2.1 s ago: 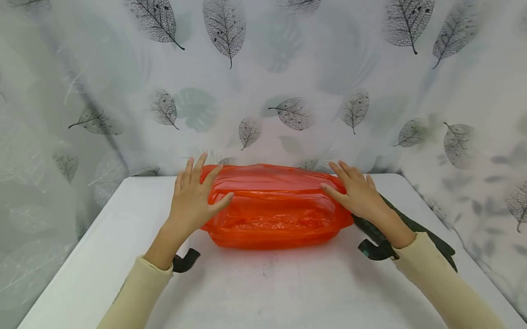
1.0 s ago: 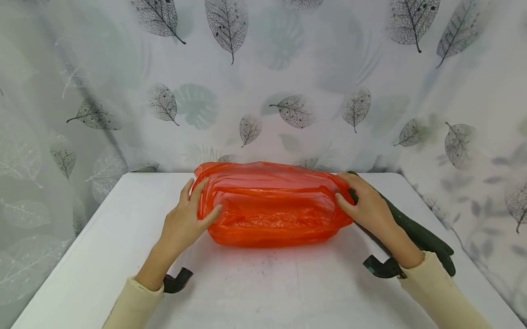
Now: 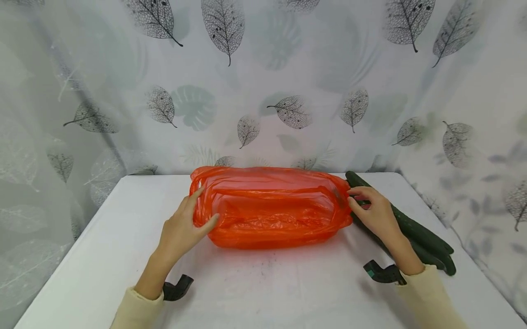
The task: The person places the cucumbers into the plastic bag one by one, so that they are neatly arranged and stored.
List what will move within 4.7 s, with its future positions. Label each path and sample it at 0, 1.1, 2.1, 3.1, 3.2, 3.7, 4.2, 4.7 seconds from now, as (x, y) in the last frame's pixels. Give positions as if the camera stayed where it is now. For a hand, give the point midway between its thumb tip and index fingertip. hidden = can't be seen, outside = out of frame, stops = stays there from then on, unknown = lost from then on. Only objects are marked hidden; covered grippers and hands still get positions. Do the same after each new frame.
straight dark green cucumber: (390, 210) (390, 210) (390, 210) (389, 210) (389, 210) (384, 206) (384, 203) (384, 199)
right hand: (351, 197) (369, 195) (382, 199) (381, 201) (381, 200) (375, 196) stops

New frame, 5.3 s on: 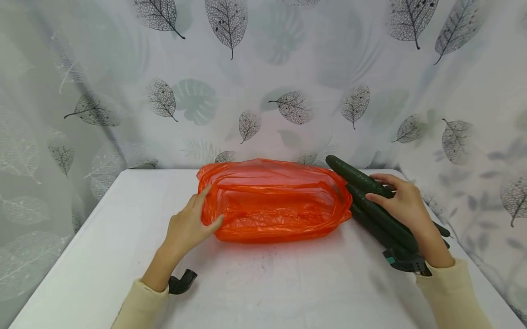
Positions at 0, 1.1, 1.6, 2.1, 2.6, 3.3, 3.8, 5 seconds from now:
straight dark green cucumber: (381, 192) (356, 192) (341, 193) (328, 196) (315, 198) (301, 205) (292, 210) (281, 221)
right hand: (372, 185) (347, 189) (333, 191) (320, 195) (305, 200) (291, 207) (282, 211) (274, 222)

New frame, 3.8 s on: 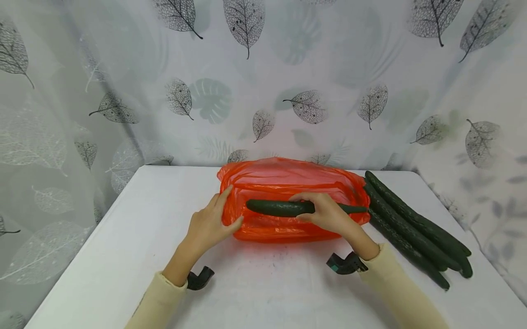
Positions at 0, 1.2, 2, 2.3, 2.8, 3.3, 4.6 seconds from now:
straight dark green cucumber: (305, 209) (293, 221) (292, 223) stops
right hand: (295, 210) (286, 221) (284, 224) (285, 225) (289, 223) (296, 220) (334, 202)

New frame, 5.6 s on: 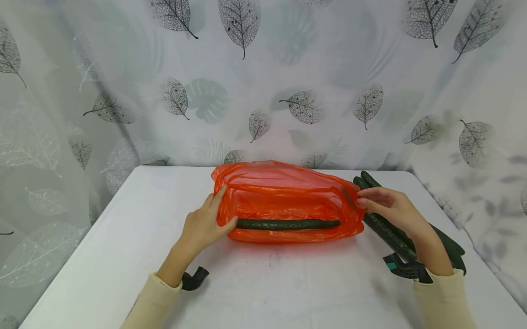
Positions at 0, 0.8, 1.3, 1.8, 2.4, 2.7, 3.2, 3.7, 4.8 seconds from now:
slightly curved dark green cucumber: (403, 228) (403, 228) (403, 228) (403, 228) (403, 228) (401, 224) (398, 221) (397, 220) (396, 210)
right hand: (363, 199) (375, 195) (377, 196) (379, 198) (378, 206) (377, 205) (377, 205) (378, 204) (378, 193)

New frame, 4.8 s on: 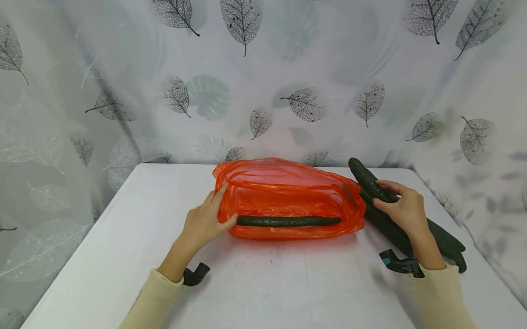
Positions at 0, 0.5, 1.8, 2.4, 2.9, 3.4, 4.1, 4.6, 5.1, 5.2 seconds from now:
slightly curved dark green cucumber: (397, 207) (393, 204) (346, 201) (332, 203) (316, 206) (300, 210) (292, 211) (289, 209) stops
right hand: (379, 190) (375, 189) (327, 193) (312, 198) (297, 203) (281, 209) (274, 212) stops

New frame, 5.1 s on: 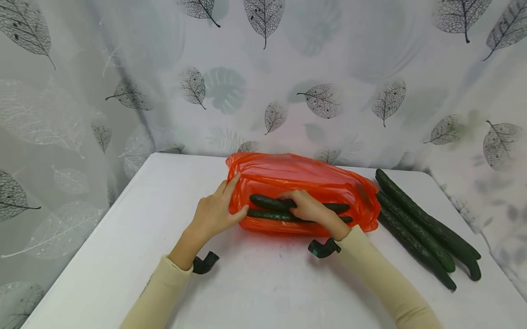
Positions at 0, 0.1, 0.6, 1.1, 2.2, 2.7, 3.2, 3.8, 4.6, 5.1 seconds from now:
right hand: (285, 204) (285, 204) (289, 208) (289, 211) (312, 197) (338, 187) (357, 185) (389, 181) (407, 190) (412, 197)

